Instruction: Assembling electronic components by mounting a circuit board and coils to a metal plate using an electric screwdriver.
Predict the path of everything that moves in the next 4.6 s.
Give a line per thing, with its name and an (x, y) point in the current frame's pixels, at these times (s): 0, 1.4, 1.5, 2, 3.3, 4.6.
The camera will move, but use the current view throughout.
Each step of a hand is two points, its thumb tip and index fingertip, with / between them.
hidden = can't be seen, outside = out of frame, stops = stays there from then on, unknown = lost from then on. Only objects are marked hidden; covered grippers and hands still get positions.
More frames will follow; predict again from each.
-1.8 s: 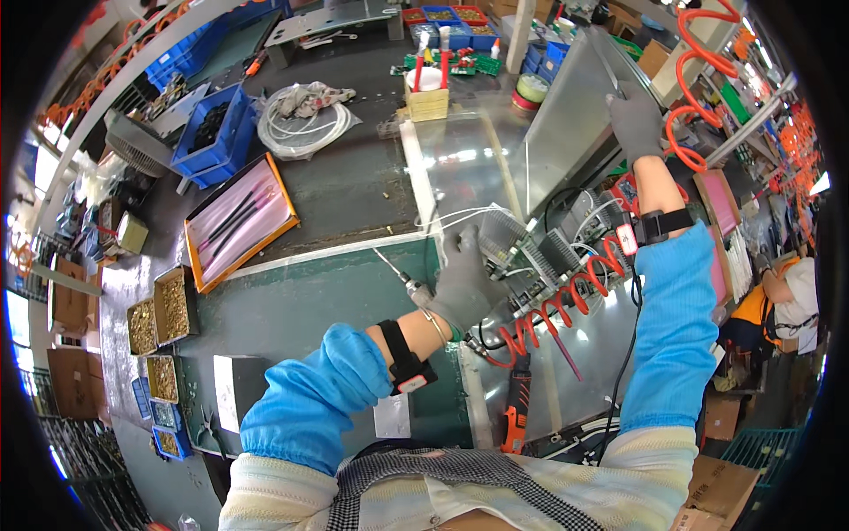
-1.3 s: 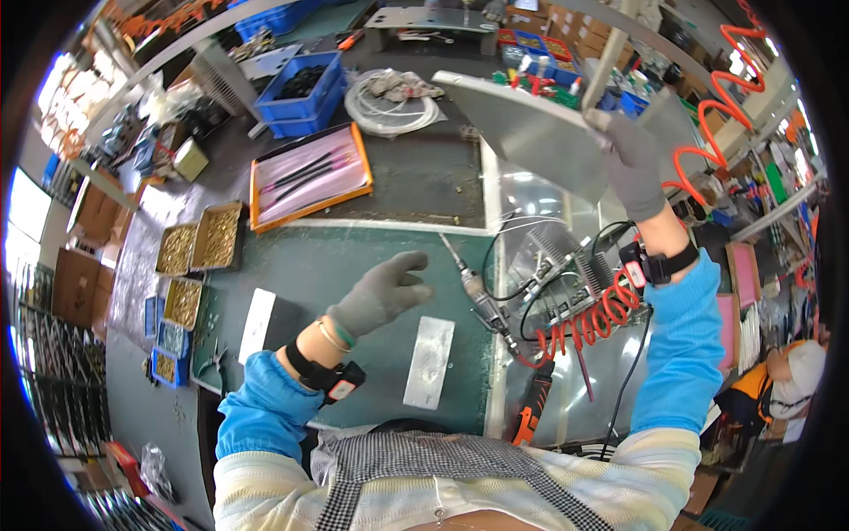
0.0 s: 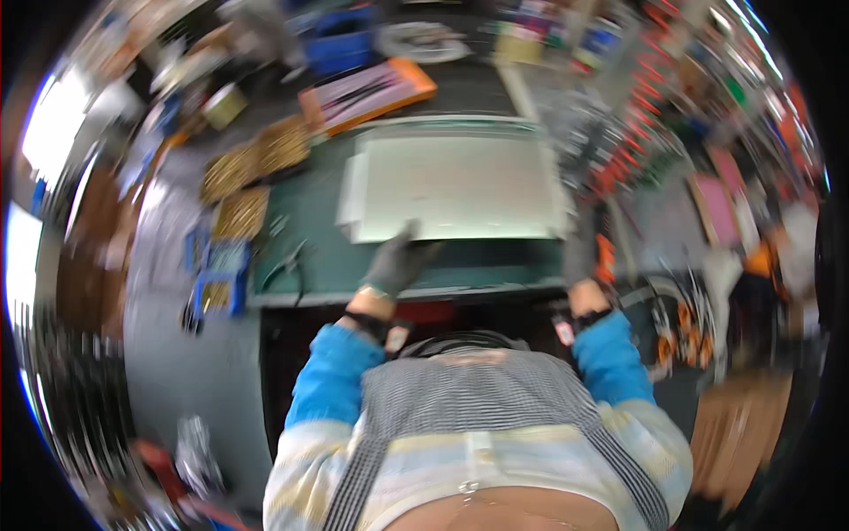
copper coil with white leads: hidden (742, 344) (738, 338) (669, 290) (359, 384) hidden
left hand: (412, 230)/(426, 221) (661, 335)/(665, 299) (681, 356)/(698, 301) (654, 329)/(673, 303) (369, 406)/(365, 378) (459, 255)/(456, 248)
right hand: (560, 224)/(561, 213) (707, 363)/(719, 360) (701, 362)/(718, 356) (696, 343)/(666, 312) (408, 273)/(407, 283) (523, 243)/(501, 248)

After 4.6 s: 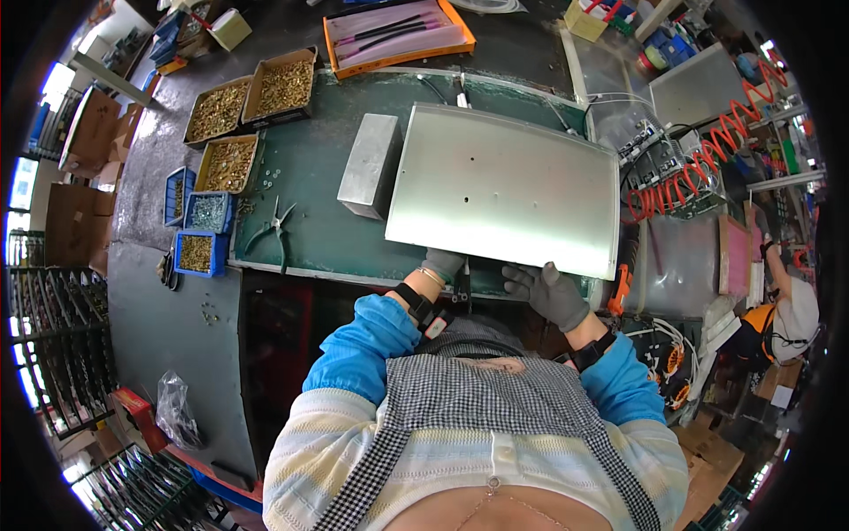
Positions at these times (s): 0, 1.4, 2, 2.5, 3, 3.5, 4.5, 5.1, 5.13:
orange electric screwdriver: (624, 276) (624, 276) (624, 276) (624, 276) (624, 276) (624, 276) (691, 388) (698, 507) (706, 496)
right hand: (547, 263)/(520, 257) (515, 261)/(493, 238) (515, 263)/(493, 241) (515, 262)/(494, 240) (515, 262)/(494, 240) (639, 257)/(633, 240) (680, 330)/(706, 315) (676, 369)/(712, 338) (678, 366)/(714, 333)

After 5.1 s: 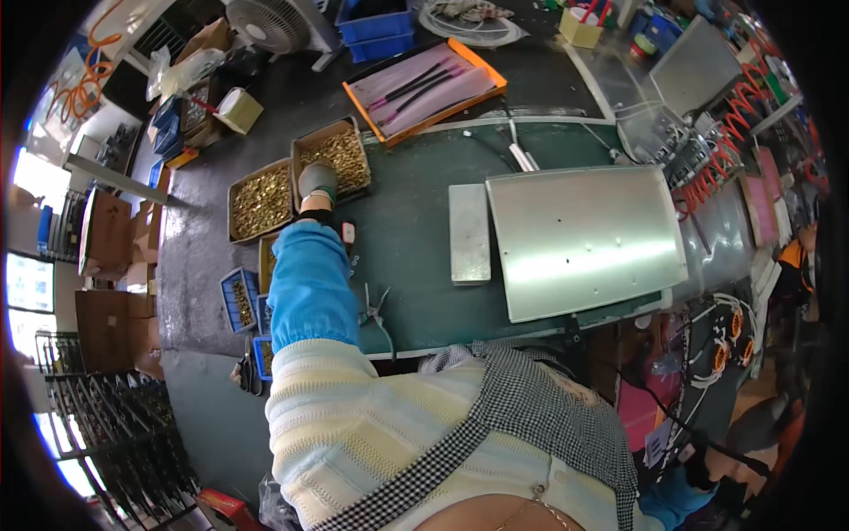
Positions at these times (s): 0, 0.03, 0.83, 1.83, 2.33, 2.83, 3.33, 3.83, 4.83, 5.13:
orange electric screwdriver: hidden hidden (777, 344) (777, 298) (704, 214) (682, 196) (641, 176) (743, 258) (699, 260) (691, 260)
brass screw: hidden hidden hidden hidden hidden hidden hidden (569, 248) (581, 275) (584, 280)
left hand: (332, 169)/(327, 169) (330, 168)/(325, 168) (305, 158)/(312, 155) (590, 241)/(590, 249) (558, 253)/(556, 238) (560, 245)/(558, 238) (561, 240)/(558, 239) (572, 259)/(566, 242) (547, 316)/(541, 301) (565, 298)/(559, 294)
right hand: (755, 344)/(772, 310) (756, 342)/(773, 307) (768, 323)/(776, 261) (743, 225)/(737, 192) (643, 174)/(650, 146) (619, 171)/(629, 129) (579, 176)/(574, 125) (698, 186)/(684, 178) (642, 220)/(645, 165) (621, 239)/(621, 174)

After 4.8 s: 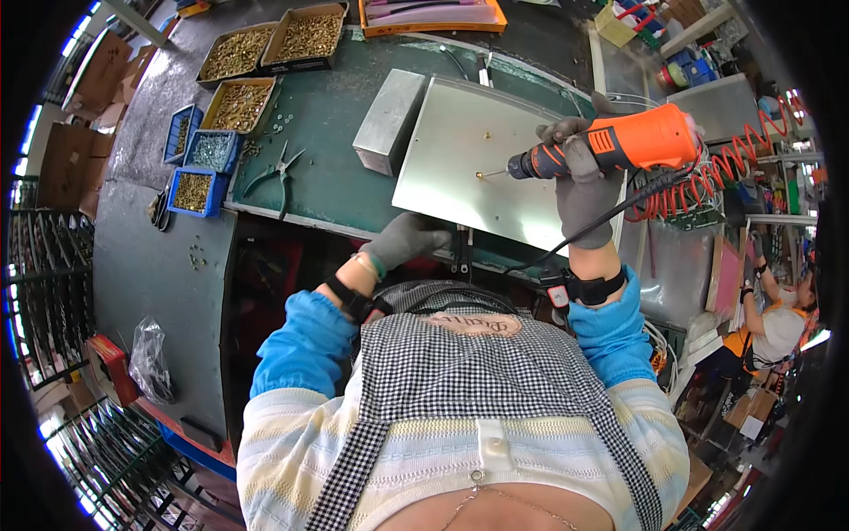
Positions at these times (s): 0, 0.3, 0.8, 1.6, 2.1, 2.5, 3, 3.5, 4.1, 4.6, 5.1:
orange electric screwdriver: (606, 146) (594, 132) (575, 103) (564, 104) (570, 110) (561, 111) (527, 82) (550, 84) (564, 92) (564, 90) (537, 73)
brass screw: (479, 175) (477, 176) (473, 175) (468, 174) (472, 174) (466, 175) (471, 178) (468, 177) (467, 176) (468, 176) (461, 172)
small silver nut: hidden hidden hidden hidden (213, 141) (252, 156) hidden hidden hidden hidden hidden
left hand: (448, 239)/(449, 224) (475, 230)/(471, 226) (463, 232)/(461, 216) (230, 142)/(228, 142) (205, 143)/(215, 139) (244, 163)/(254, 151) (427, 206)/(434, 193) (468, 193)/(462, 177) (465, 193)/(461, 179) unknown
right hand: (566, 139)/(592, 96) (533, 144)/(556, 86) (519, 130)/(529, 98) (526, 113)/(550, 70) (530, 116)/(559, 75) (512, 124)/(541, 73) (475, 116)/(484, 101) (492, 113)/(507, 63) (509, 112)/(537, 58) (511, 107)/(539, 55) (486, 115)/(494, 51)

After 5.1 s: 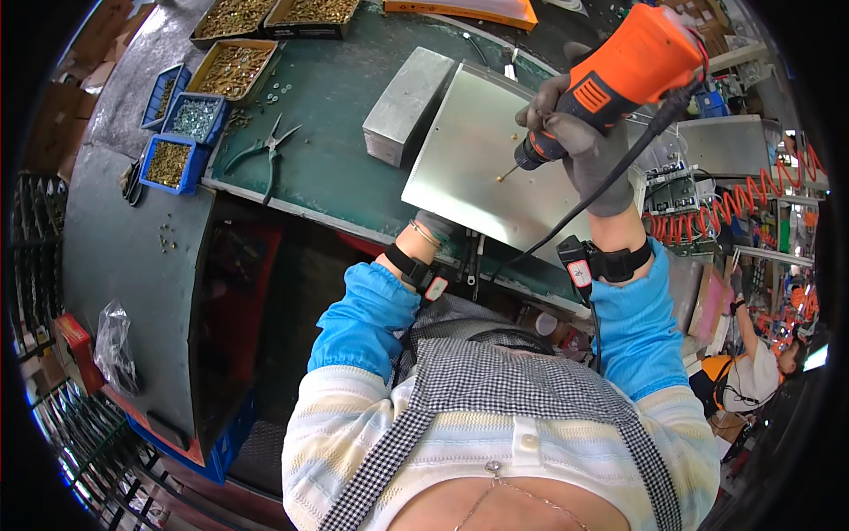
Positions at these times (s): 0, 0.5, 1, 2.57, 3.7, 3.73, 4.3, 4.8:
orange electric screwdriver: (606, 85) (620, 96) (632, 131) (618, 95) (620, 117) (620, 117) (609, 100) (610, 89)
brass screw: (499, 179) (497, 168) (497, 171) (496, 180) (488, 172) (486, 172) (484, 169) (493, 169)
right hand: (543, 118)/(557, 49) (562, 123)/(578, 54) (557, 141)/(598, 74) (576, 112)/(580, 46) (606, 92)/(605, 65) (606, 96)/(601, 64) (687, 95)/(609, 47) (561, 106)/(567, 54)

